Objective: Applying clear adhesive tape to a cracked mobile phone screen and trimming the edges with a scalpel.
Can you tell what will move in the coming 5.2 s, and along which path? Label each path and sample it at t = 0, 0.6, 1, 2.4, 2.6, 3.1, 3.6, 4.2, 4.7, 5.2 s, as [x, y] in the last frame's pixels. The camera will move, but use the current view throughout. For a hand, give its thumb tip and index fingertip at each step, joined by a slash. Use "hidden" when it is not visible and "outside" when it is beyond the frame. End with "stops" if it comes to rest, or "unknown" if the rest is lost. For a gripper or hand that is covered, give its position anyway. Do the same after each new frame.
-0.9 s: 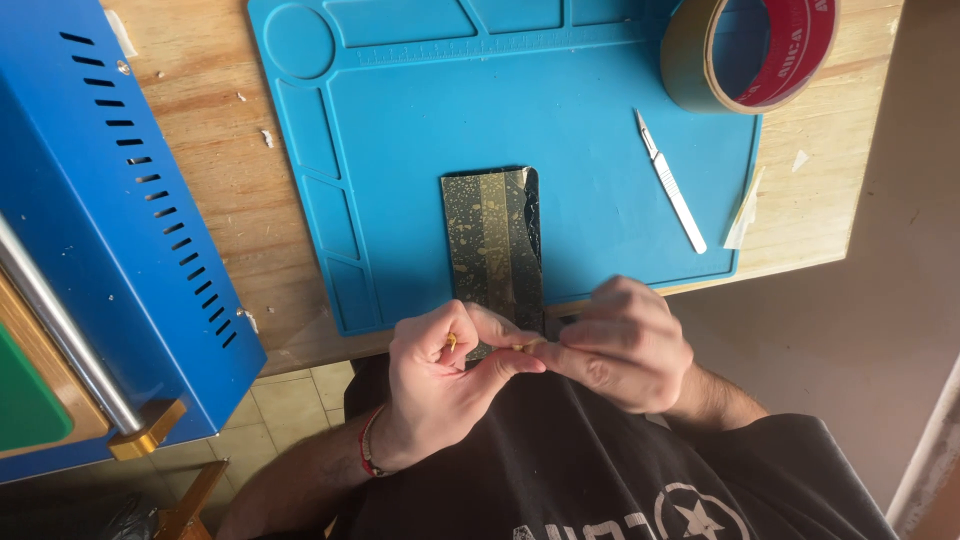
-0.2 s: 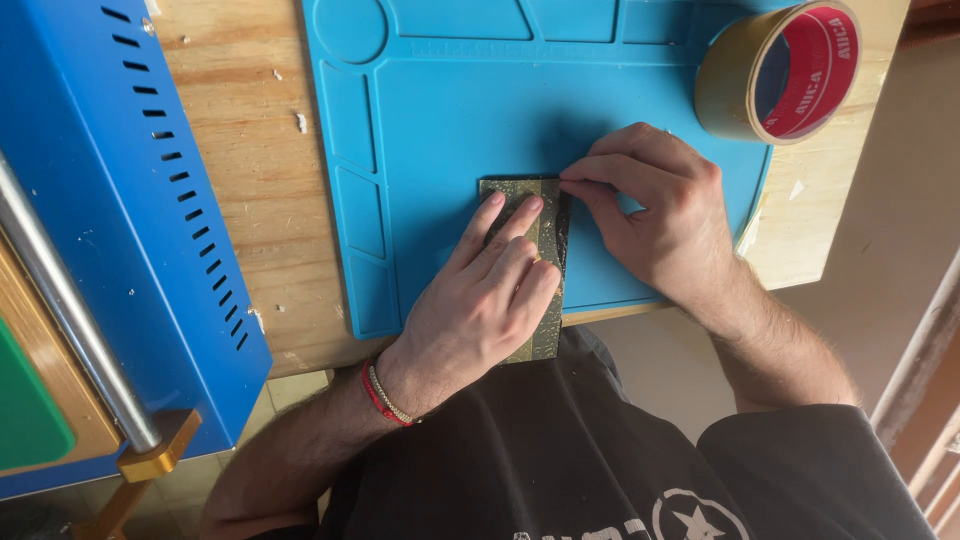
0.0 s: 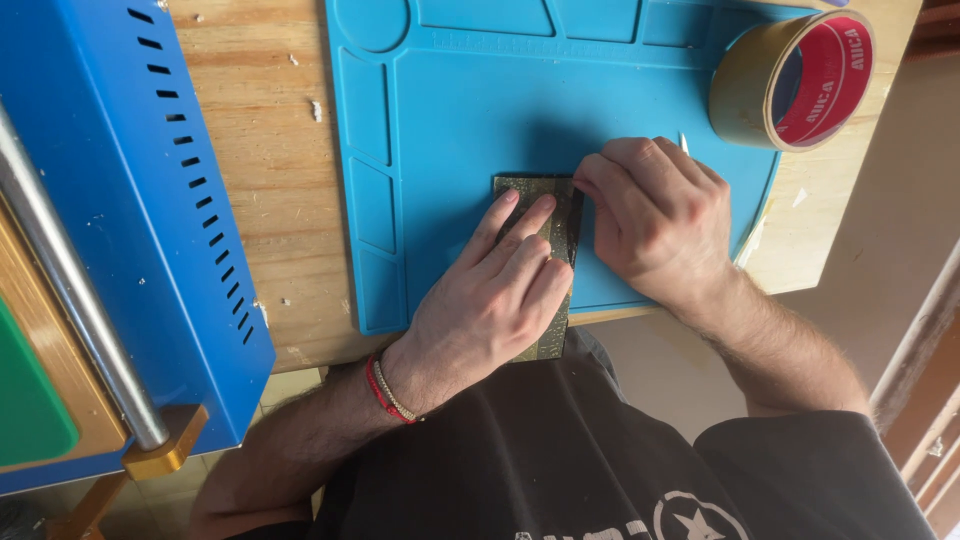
small crumpled tape scrap: hidden hidden [562, 282] [637, 427] [590, 400] hidden hidden hidden hidden hidden
yellowish tape offcut strip: [751, 240] [751, 240] [751, 240] [751, 240] [751, 240] [751, 240] [751, 240] [772, 291] [573, 346] [582, 369]
left hand: [558, 259]/[542, 290] [558, 258]/[544, 286] [550, 287]/[545, 305] [645, 410]/[632, 388] [596, 391]/[603, 367] [544, 347]/[529, 335] [529, 294]/[508, 291] [525, 294]/[498, 301] [577, 387]/[592, 332] [581, 369]/[591, 359]
right hand: [600, 159]/[586, 175] [583, 175]/[594, 180] [593, 285]/[587, 270] [606, 409]/[624, 414] [583, 389]/[591, 399] [764, 354]/[740, 349] [757, 252]/[766, 250] [804, 287]/[827, 283] [580, 394]/[586, 389] [595, 363]/[634, 348]

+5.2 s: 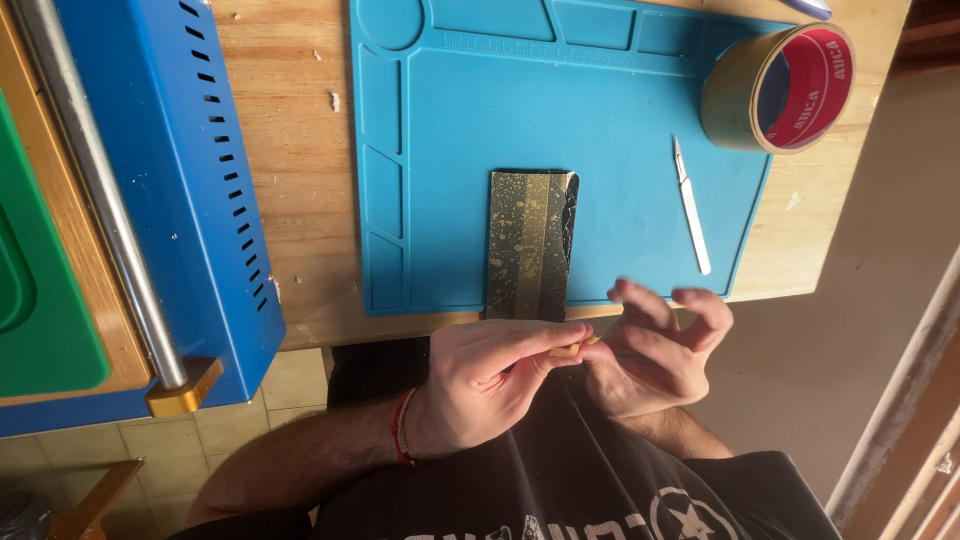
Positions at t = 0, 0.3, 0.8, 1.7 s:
yellowish tape offcut strip: [570, 348] [590, 400] [596, 396] [608, 388]
left hand: [569, 348]/[577, 335] [592, 378]/[593, 364] [589, 371]/[588, 365] [608, 381]/[628, 371]
right hand: [585, 348]/[622, 332] [577, 428]/[634, 379] [580, 395]/[585, 370] [624, 386]/[629, 384]

